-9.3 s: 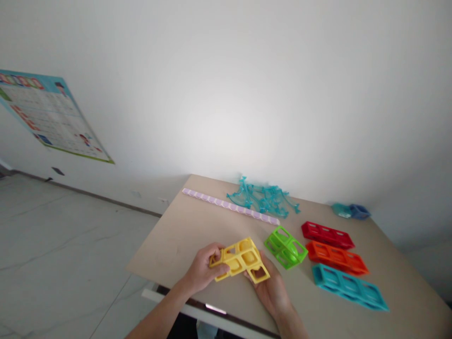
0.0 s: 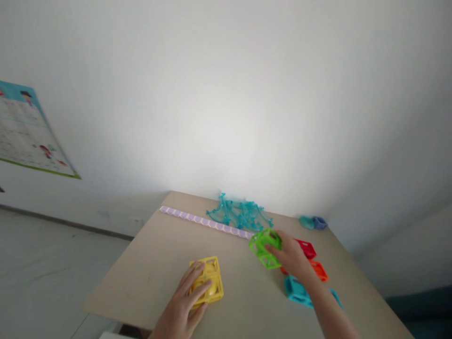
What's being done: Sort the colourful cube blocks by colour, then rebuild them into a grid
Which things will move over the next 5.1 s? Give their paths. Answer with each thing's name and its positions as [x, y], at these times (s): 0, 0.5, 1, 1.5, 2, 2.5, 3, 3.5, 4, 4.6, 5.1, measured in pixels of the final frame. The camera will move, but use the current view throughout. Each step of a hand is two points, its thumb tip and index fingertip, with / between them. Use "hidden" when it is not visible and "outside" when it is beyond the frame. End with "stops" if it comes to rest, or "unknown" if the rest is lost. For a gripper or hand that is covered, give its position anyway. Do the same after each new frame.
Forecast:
yellow multi-cube block: [208, 280] [205, 284] [208, 283] [211, 285] [209, 290] [209, 287] [219, 279] stops
green multi-cube block: [266, 248] [296, 229] stops
red three-cube bar: [305, 249] [305, 249] [305, 249] [305, 249] [305, 249] [305, 249] [305, 249] [294, 245] [298, 252] stops
left hand: [200, 301]/[210, 285] [200, 299]/[210, 284] [200, 298]/[202, 292] [202, 302]/[202, 270] [202, 309]/[207, 278] [201, 306]/[205, 275] [197, 305]/[208, 281] stops
right hand: [269, 243]/[270, 234] [302, 228]/[296, 219] [248, 242]/[241, 235] [213, 309]/[210, 269] [211, 324]/[210, 272] [208, 320]/[212, 269] [251, 251]/[249, 239] [288, 250]/[292, 237] [294, 257]/[296, 244] [295, 257]/[297, 249] [295, 231]/[298, 221]

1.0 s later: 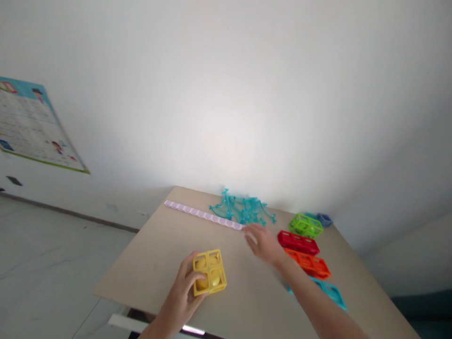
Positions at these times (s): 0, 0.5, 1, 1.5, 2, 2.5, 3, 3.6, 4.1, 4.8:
yellow multi-cube block: [210, 272] [212, 275] [211, 280] [211, 277] [221, 270] stops
left hand: [202, 287]/[204, 282] [204, 291]/[205, 261] [204, 298]/[209, 269] [203, 295]/[208, 266] [200, 294]/[210, 271] [201, 292]/[210, 271] [201, 292]/[210, 273] [201, 292]/[209, 273] [202, 292]/[209, 272] [202, 295]/[210, 274]
right hand: [250, 237]/[243, 230] [215, 298]/[213, 261] [213, 311]/[212, 263] [210, 308]/[215, 261] [253, 244]/[251, 234] [291, 246]/[295, 233] [297, 253]/[299, 241] [298, 253]/[301, 245] [299, 227]/[302, 218] [272, 230]/[270, 223]

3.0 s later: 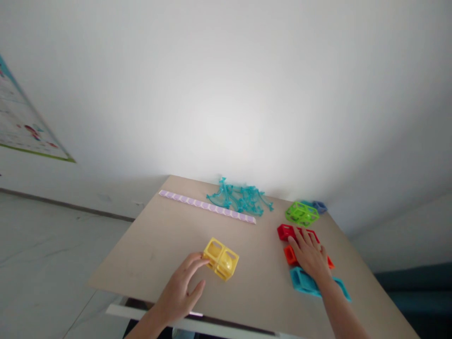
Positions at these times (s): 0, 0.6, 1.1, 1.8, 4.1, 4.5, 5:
green multi-cube block: [302, 213] [302, 213] [300, 212] [310, 215] [306, 216] [312, 215] [312, 215]
orange three-cube bar: [308, 259] [308, 259] [308, 259] [308, 259] [308, 259] [308, 259] [304, 249]
left hand: [201, 280]/[209, 262] [200, 280]/[208, 262] [201, 280]/[208, 261] [202, 283]/[210, 263] [202, 282]/[210, 270] stops
right hand: [294, 239]/[296, 227] [295, 239]/[297, 232] [296, 215]/[299, 206] [271, 218]/[269, 212] [306, 208]/[313, 200] [298, 240]/[303, 230] [298, 230]/[308, 225]

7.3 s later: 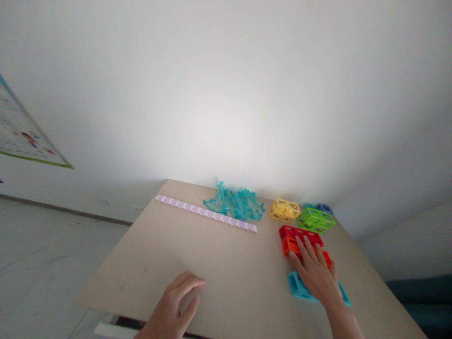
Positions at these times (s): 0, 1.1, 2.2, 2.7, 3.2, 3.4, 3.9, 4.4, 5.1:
red three-cube bar: [301, 235] [298, 234] [296, 231] stops
right hand: [293, 253]/[298, 237] [291, 246]/[297, 236] [288, 248]/[291, 234] [302, 222]/[310, 222] [300, 222]/[303, 222] [302, 223]/[305, 223] [294, 239]/[296, 230] [292, 237]/[293, 228] [298, 220]/[300, 220]

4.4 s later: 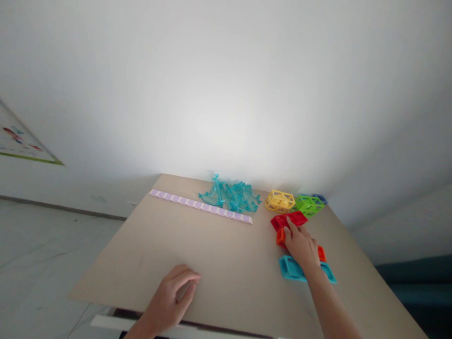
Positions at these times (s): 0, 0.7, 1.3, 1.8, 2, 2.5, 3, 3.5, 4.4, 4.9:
right hand: [287, 227]/[288, 218] [293, 210]/[296, 211] [293, 211]/[294, 213] [286, 222]/[287, 217] [288, 224]/[291, 218] [286, 225]/[292, 215] [284, 226]/[292, 215] [286, 226]/[287, 226] [286, 239]/[300, 231] [294, 248]/[296, 233]

